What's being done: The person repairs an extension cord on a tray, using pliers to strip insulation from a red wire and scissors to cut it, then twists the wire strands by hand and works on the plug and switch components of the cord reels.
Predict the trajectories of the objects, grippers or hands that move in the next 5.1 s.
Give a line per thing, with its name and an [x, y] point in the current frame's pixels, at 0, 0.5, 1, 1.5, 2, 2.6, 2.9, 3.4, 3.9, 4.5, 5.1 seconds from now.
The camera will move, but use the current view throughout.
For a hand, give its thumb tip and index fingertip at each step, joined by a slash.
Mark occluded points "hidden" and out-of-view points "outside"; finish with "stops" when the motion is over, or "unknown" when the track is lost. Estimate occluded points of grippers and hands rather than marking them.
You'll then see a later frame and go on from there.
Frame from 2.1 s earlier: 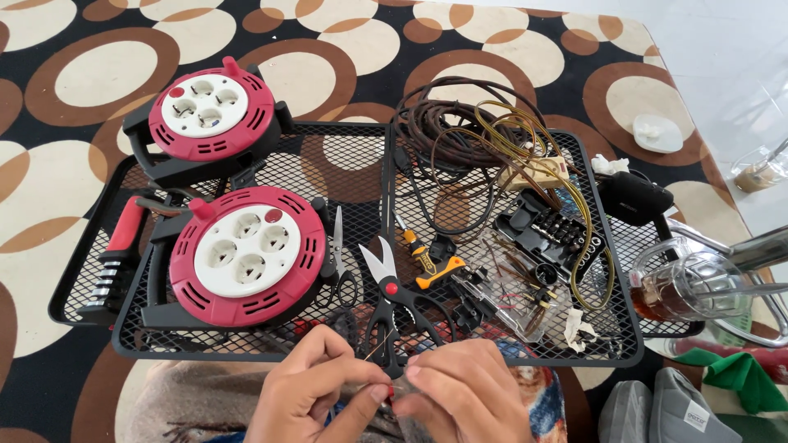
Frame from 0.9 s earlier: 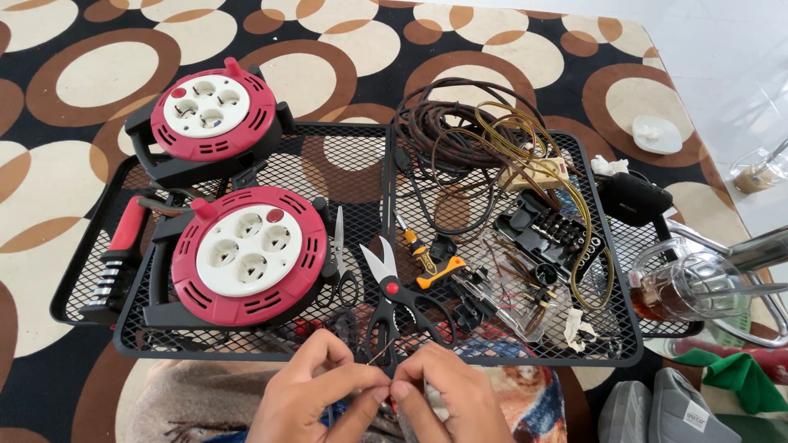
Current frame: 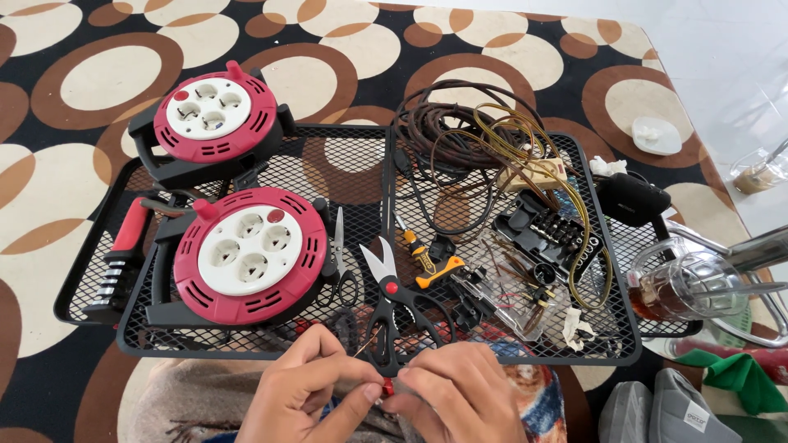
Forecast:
black cord with stripped red wire ends: [374, 386] [374, 389] [374, 388] [365, 387] [368, 394] [373, 389] [373, 388] [373, 386] [361, 385] [362, 400] [367, 403]
left hand: [369, 391]/[372, 380] [370, 398]/[373, 385] [371, 391]/[372, 382] [364, 390]/[362, 388] [365, 401]/[365, 394] [372, 390]/[373, 383] [372, 391]/[373, 382] [370, 386]/[373, 379] [357, 388]/[360, 383] [355, 413]/[352, 403] [363, 404]/[359, 395]
right hand: [386, 401]/[408, 374] [398, 409]/[393, 389] [388, 394]/[403, 385] [379, 421]/[414, 378] [388, 411]/[388, 393] [382, 384]/[398, 375] [385, 380]/[400, 376] [384, 378]/[410, 383] [372, 417]/[401, 357] [384, 412]/[384, 392] [383, 389]/[403, 384]

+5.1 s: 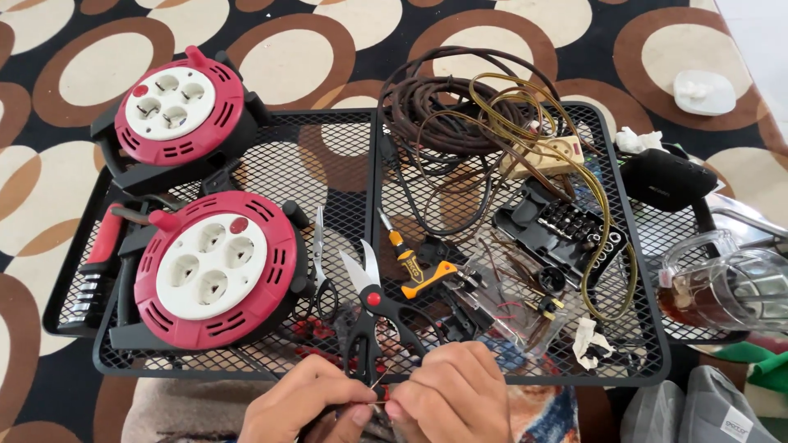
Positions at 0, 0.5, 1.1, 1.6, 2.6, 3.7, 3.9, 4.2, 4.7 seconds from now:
black cord with stripped red wire ends: [369, 404] [380, 418] [372, 432] [370, 433] [371, 438] [356, 439] [362, 436] [370, 431] [364, 430]
left hand: [368, 402]/[363, 392] [383, 421]/[372, 410] [377, 442]/[364, 436] outside outside unknown
right hand: [384, 392]/[404, 387] [399, 385]/[424, 388] [408, 434]/[411, 385] outside/[378, 433] outside/[398, 437] [413, 439]/[416, 427] [413, 413]/[430, 411] [387, 433]/[394, 420] [399, 425]/[418, 416]

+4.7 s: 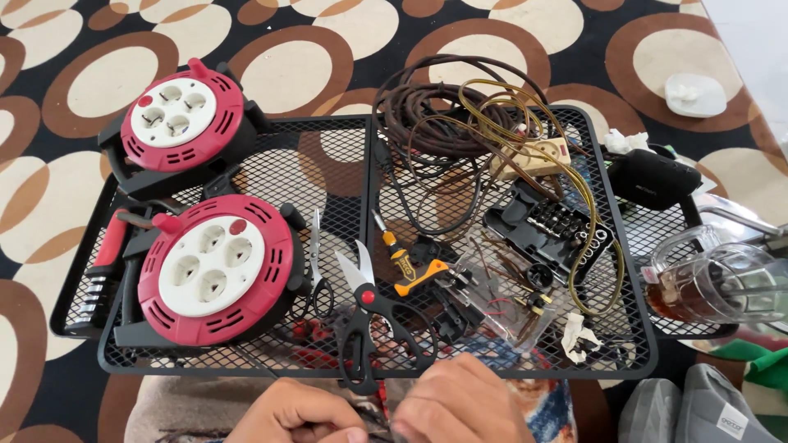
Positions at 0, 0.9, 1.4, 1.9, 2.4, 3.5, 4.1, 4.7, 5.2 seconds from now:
black cord with stripped red wire ends: [362, 431] [366, 395] [375, 401] [370, 388] [357, 353] [361, 354] [360, 354] [352, 360] [353, 384]
left hand: [355, 435]/outside [374, 406]/[382, 405] [387, 411]/[388, 406] [374, 390]/[376, 388] [365, 357]/[365, 359] [370, 357]/[372, 361] [369, 357]/[370, 359] [359, 365]/[360, 369] [366, 388]/[368, 387]
right hand: [395, 425]/[414, 416] [378, 408]/[398, 388] [386, 404]/[402, 401] [390, 390]/[401, 385] [380, 358]/[390, 345] [375, 356]/[385, 349] [377, 355]/[388, 350] [398, 359]/[409, 356] [371, 409]/[390, 384]

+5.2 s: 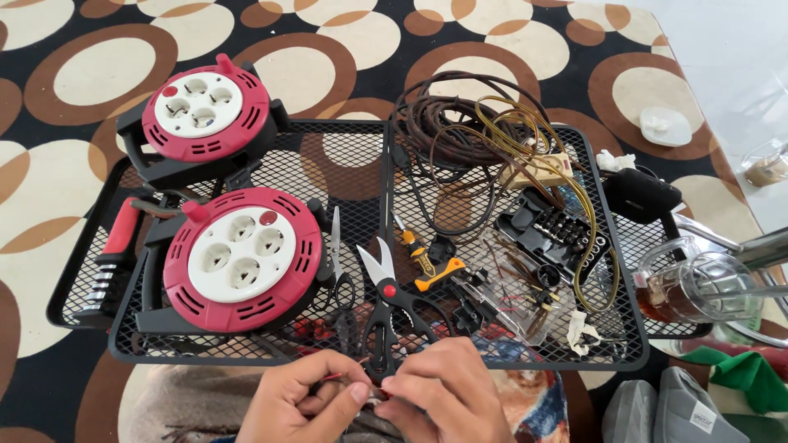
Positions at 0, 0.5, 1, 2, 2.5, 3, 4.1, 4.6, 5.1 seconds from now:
black cord with stripped red wire ends: [352, 385] [345, 397] [353, 405] [367, 399] [366, 402] [366, 402] [337, 382] [365, 374] [378, 378]
left hand: [361, 392]/[362, 391] [364, 418]/[365, 413] [370, 432]/[372, 408] [375, 404]/[374, 395] [368, 410]/[366, 406] [368, 410]/[367, 404] [369, 402]/[350, 330] [381, 398]/[350, 328] [370, 389]/[352, 336]
right hand: [374, 408]/[395, 383] [394, 407]/[418, 382] [398, 410]/[398, 396] [397, 393]/[418, 392] [378, 421]/[393, 403] [393, 395]/[413, 393] [431, 379]/[436, 370] [386, 402]/[396, 382] [382, 403]/[403, 377]

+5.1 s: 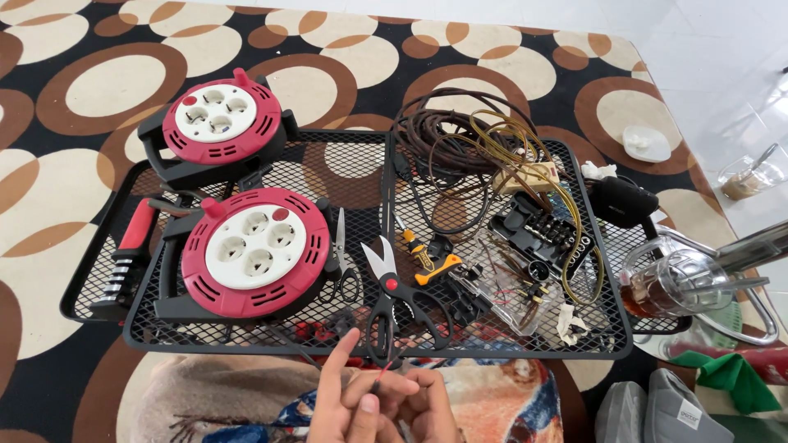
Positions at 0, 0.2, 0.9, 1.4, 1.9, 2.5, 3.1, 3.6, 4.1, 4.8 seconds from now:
black cord with stripped red wire ends: [377, 384] [372, 383] [352, 321] [359, 333] [359, 365] [340, 369] [335, 381] [348, 401] [348, 406] [348, 407]
round black plug insert with metal prongs: [473, 272] [473, 272] [473, 272] [475, 273] [464, 302] [417, 369] [392, 400] [422, 353] [412, 364] [387, 386]
left hand: [369, 392]/[352, 342] [369, 387]/[375, 353] [348, 322]/[365, 319] [357, 337]/[369, 346] [352, 368]/[369, 380] [331, 369]/[370, 390] [366, 405]/[369, 392] [336, 393]/[359, 402] [333, 402]/[339, 411] [340, 405]/[338, 409]
right hand: [381, 409]/[401, 384] [376, 415]/[400, 383] [494, 310]/[503, 294] [471, 287]/[473, 268] [464, 326]/[468, 289] [431, 389]/[415, 352] [407, 415]/[406, 365] [437, 374]/[429, 329] [431, 382]/[419, 336] [411, 403]/[410, 368]

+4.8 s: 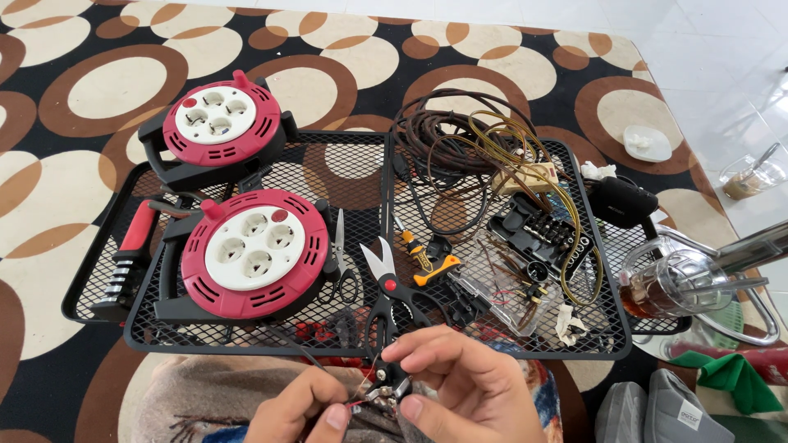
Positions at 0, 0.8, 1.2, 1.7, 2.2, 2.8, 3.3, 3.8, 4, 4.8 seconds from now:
black cord with stripped red wire ends: [347, 407] [340, 413] [342, 406] [341, 396] [337, 387] [342, 397] [348, 408] [353, 408] [348, 407] [355, 415]
round black plug insert with metal prongs: [387, 388] [374, 396] [372, 391] [379, 370] [468, 267] stops
left hand: [339, 405]/[338, 409] [344, 407]/[345, 406] [346, 403]/[346, 383] [336, 396]/[340, 377] [334, 389]/[340, 392] [347, 402]/[349, 412] [362, 413]/[364, 416] [375, 415]/[375, 415] [370, 413]/[370, 415] [375, 423]/[372, 427]
right hand: [411, 404]/[410, 369] [406, 418]/[396, 369] [389, 427]/[395, 373] [397, 390]/[404, 375] [471, 279]/[470, 272] [431, 352]/[445, 326] [390, 429]/[396, 401] [390, 409]/[417, 406] [402, 404]/[435, 402] [386, 420]/[410, 404]

